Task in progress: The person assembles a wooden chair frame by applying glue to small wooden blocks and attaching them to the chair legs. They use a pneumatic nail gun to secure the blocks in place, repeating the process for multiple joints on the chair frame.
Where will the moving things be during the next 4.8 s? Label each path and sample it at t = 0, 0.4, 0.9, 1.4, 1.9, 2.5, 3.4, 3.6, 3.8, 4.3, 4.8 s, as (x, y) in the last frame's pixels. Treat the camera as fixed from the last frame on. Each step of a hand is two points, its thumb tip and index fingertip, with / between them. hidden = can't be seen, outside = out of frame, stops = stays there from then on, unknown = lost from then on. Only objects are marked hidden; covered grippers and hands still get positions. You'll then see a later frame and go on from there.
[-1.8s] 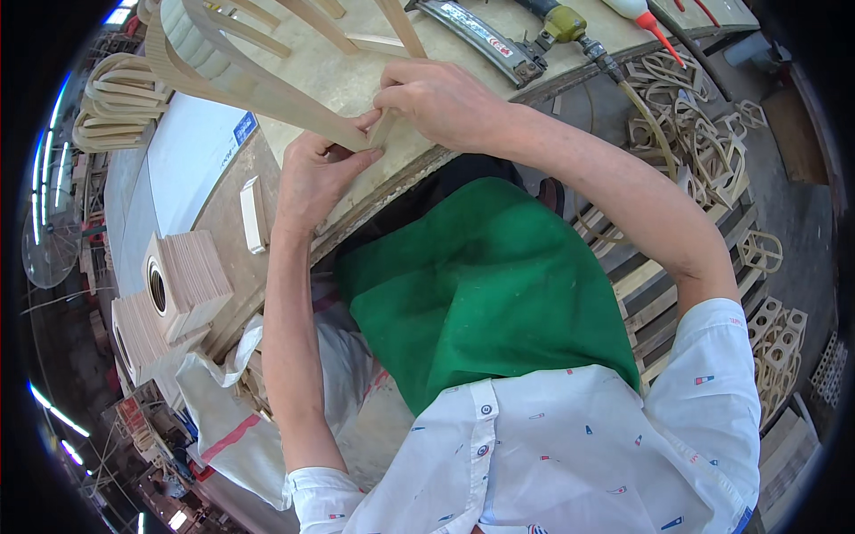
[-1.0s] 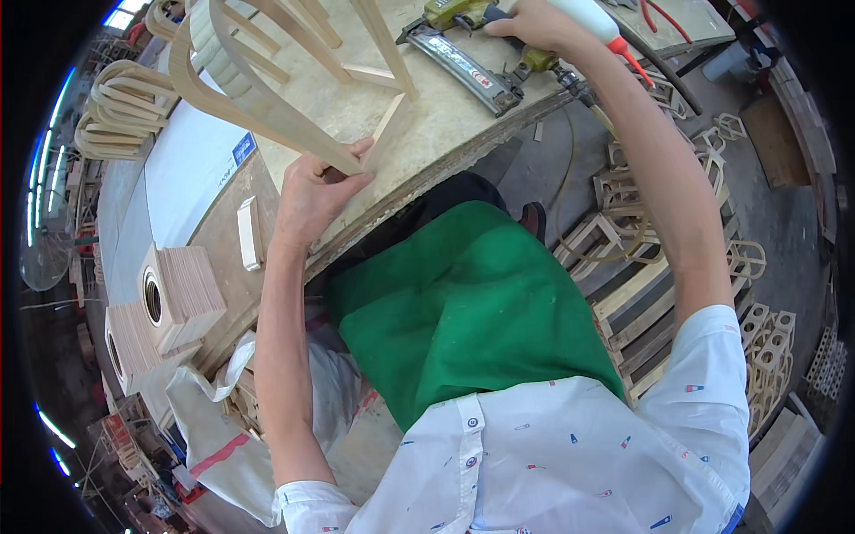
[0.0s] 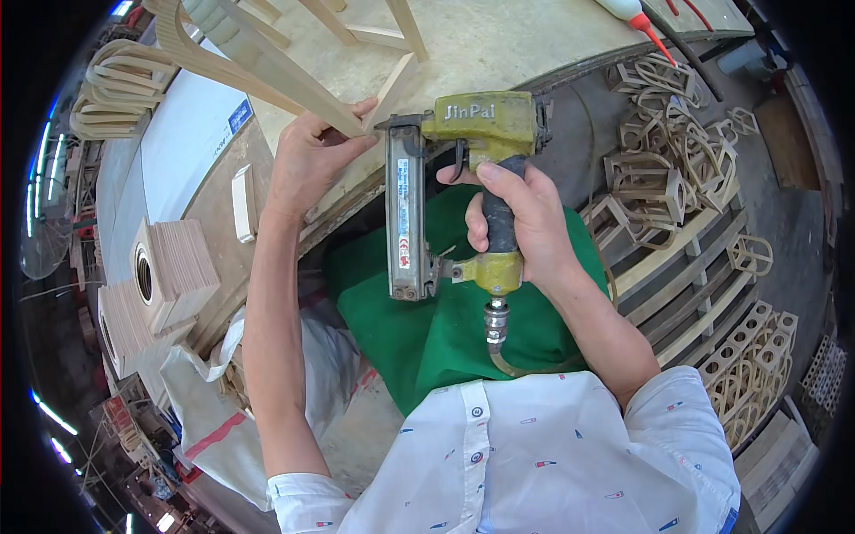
green pneumatic nail gun: (465, 174) (461, 174) (456, 179) (453, 180) (454, 178) (537, 26) (509, 4) (509, 4) (509, 4) (509, 4) (499, 19)
arched wooden chair frame: (287, 37) (289, 39) (287, 36) (287, 37) (285, 35) (297, 20) (283, 23) (282, 16) (281, 15) (282, 16) (278, 28)
left hand: (370, 140)/(368, 120) (369, 141)/(367, 121) (369, 140)/(367, 112) (367, 142)/(369, 106) (366, 143)/(368, 104) (372, 87)/(373, 58) (386, 102)/(386, 36) (387, 100)/(388, 43) (386, 100)/(389, 45) (387, 98)/(389, 43) (387, 91)/(390, 42)
right hand: (490, 162)/(464, 164) (484, 163)/(461, 165) (478, 169)/(458, 164) (474, 171)/(458, 168) (472, 169)/(456, 166) (547, 5)/(528, 11) (391, 35)/(393, 28) (388, 37)/(389, 29) (387, 38)/(387, 29) (386, 33)/(385, 23) outside

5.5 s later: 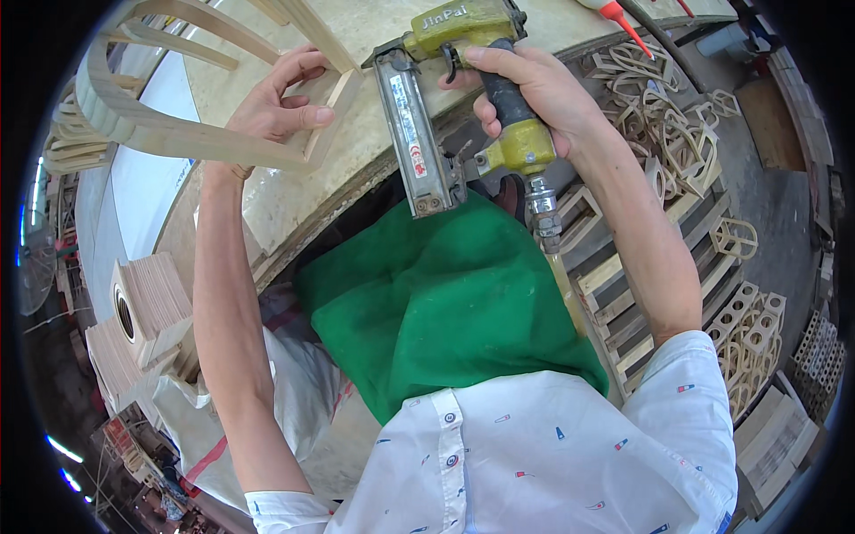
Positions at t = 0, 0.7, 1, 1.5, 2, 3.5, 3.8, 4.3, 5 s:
green pneumatic nail gun: (465, 93) (459, 93) (504, 54) (476, 87) (461, 101) (464, 83) outside (440, 9) (455, 1)
small wooden block: (333, 117) (333, 116) (334, 118) (336, 114) (336, 116) (337, 113) (329, 120) (329, 120) (298, 77)
left hand: (332, 116)/(333, 62) (332, 116)/(333, 63) (333, 118)/(334, 64) (336, 117)/(342, 58) (338, 116)/(341, 60) (340, 110)/(338, 57) (299, 94)/(298, 61) (208, 194)/(199, 176) (288, 204)/(229, 184)
right hand: (469, 56)/(455, 69) (470, 59)/(456, 76) (534, 32)/(506, 35) (503, 113)/(448, 61) (467, 128)/(428, 95) (469, 99)/(446, 69) outside outside (329, 107)/(331, 68)

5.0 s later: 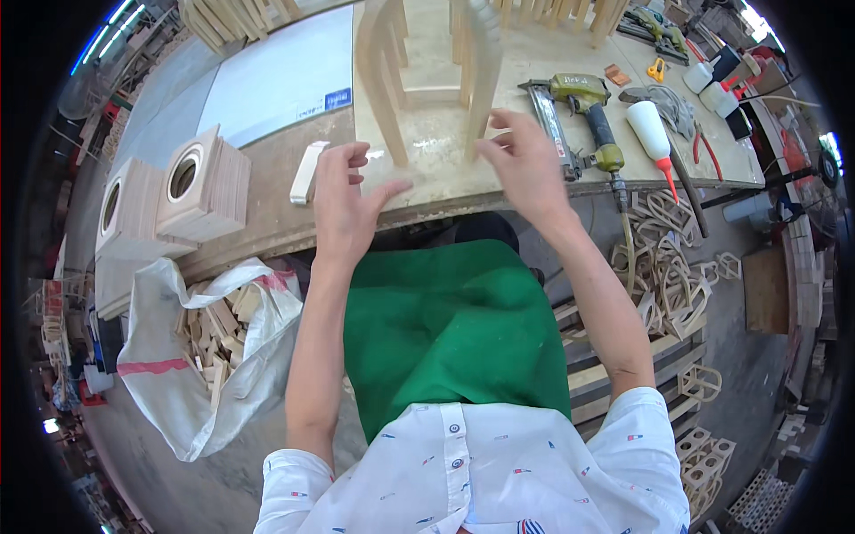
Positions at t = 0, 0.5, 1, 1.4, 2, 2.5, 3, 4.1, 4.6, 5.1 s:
arched wooden chair frame: (430, 67) (426, 110) stops
left hand: (405, 188)/(368, 144) (414, 296)/(431, 190) (433, 298)/(426, 186) (365, 279)/(438, 198) (391, 281)/(426, 206) (412, 292)/(413, 200) (406, 303)/(419, 204) (406, 304)/(410, 199) (402, 288)/(424, 202) (357, 219)/(369, 213)
right hand: (483, 142)/(494, 119) (405, 280)/(395, 275) (421, 286)/(429, 285) (399, 279)/(399, 274) (411, 261)/(411, 264) (416, 280)/(424, 280) (421, 292)/(427, 295) (409, 284)/(407, 290) (420, 312)/(424, 308) (461, 246)/(456, 243)

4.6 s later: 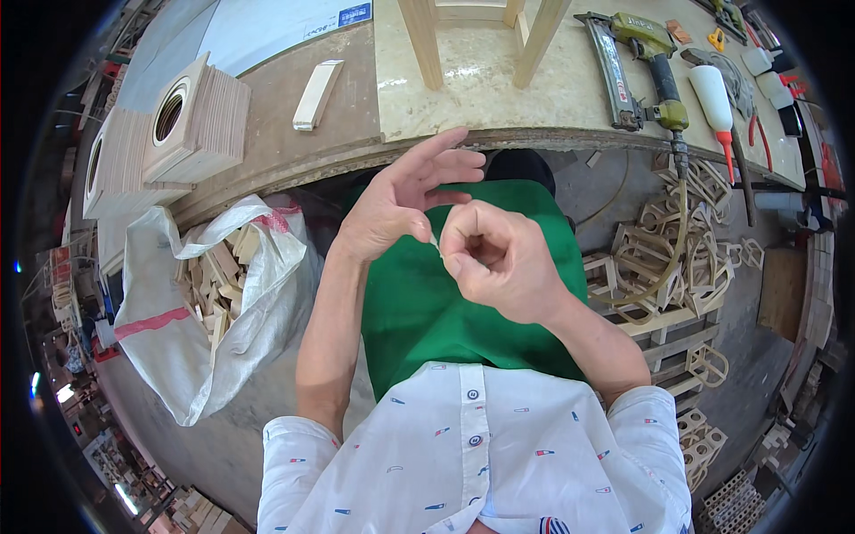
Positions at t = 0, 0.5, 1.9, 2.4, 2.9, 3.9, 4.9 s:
arched wooden chair frame: (478, 20) (478, 20) (479, 3) outside outside outside outside
small wooden block: (521, 36) (521, 36) (525, 33) (532, 26) (531, 23) (533, 23) (524, 23)
small wooden block: (323, 95) (323, 95) (502, 110) (526, 84) (485, 82) (486, 84) (504, 78)
left hand: (432, 237)/(460, 131) (377, 146)/(392, 140) (419, 86)/(427, 51) (479, 90)/(482, 74) (475, 98)/(483, 75) (489, 103)/(500, 69) (477, 104)/(491, 78)
right hand: (450, 265)/(456, 261) (499, 186)/(493, 181) (532, 109)/(523, 75) (558, 84)/(549, 68) (529, 84)/(519, 75) (519, 85)/(513, 76) (668, 39)/(672, 43)

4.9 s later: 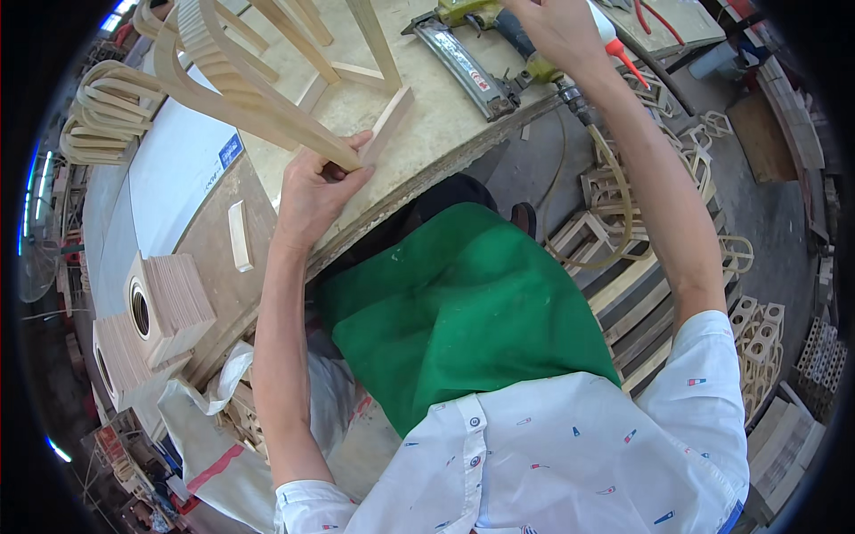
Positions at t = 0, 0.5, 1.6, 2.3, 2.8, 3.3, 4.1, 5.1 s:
green pneumatic nail gun: (488, 43) (498, 58) (453, 203) (458, 201) (454, 202) (492, 167) (485, 137) (488, 140)
left hand: (366, 173)/(364, 142) (368, 166)/(366, 135) (368, 168)/(366, 133) (359, 173)/(363, 135) (362, 174)/(365, 131) (324, 131)/(325, 95) (382, 130)/(378, 79) (384, 131)/(383, 77)
right hand: outside (506, 42)/(508, 50) (465, 199)/(450, 195) (472, 194)/(457, 194) (466, 198)/(452, 195) (509, 156)/(490, 152) (504, 116)/(488, 125) (505, 119)/(489, 125)

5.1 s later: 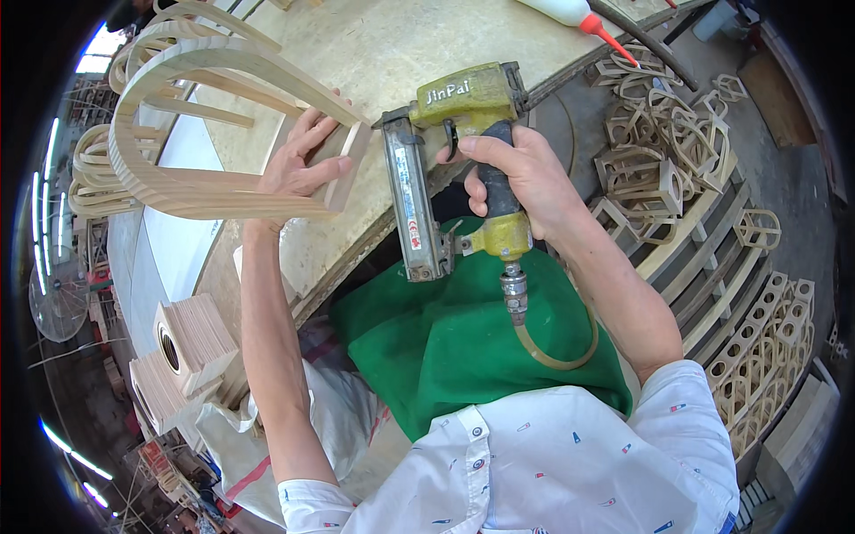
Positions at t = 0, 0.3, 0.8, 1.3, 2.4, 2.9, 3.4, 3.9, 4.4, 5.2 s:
green pneumatic nail gun: (457, 158) (451, 158) (453, 161) (506, 109) (454, 146) (453, 149) (456, 146) (457, 148) (468, 134) (469, 134)
arched wooden chair frame: (234, 123) (232, 122) (235, 119) (250, 118) (257, 126) (262, 131) (250, 122) (254, 121) (297, 126) (292, 130)
small wooden block: (347, 166) (347, 165) (349, 165) (356, 157) (351, 159) (352, 159) (351, 158) (353, 158) (359, 144) (352, 148)
left hand: (351, 167)/(346, 106) (348, 165)/(345, 106) (348, 162)/(344, 107) (356, 155)/(351, 104) (357, 154)/(349, 98) (357, 153)/(349, 99) (357, 153)/(347, 99) (356, 152)/(351, 101) (315, 157)/(306, 126) (348, 186)/(328, 194)
right hand: (463, 138)/(451, 145) (461, 138)/(448, 146) (461, 139)/(449, 147) (517, 102)/(498, 101) (462, 166)/(425, 140) (465, 167)/(426, 140) (467, 171)/(426, 145) (464, 173)/(433, 147) (486, 151)/(428, 129) (495, 156)/(430, 129)

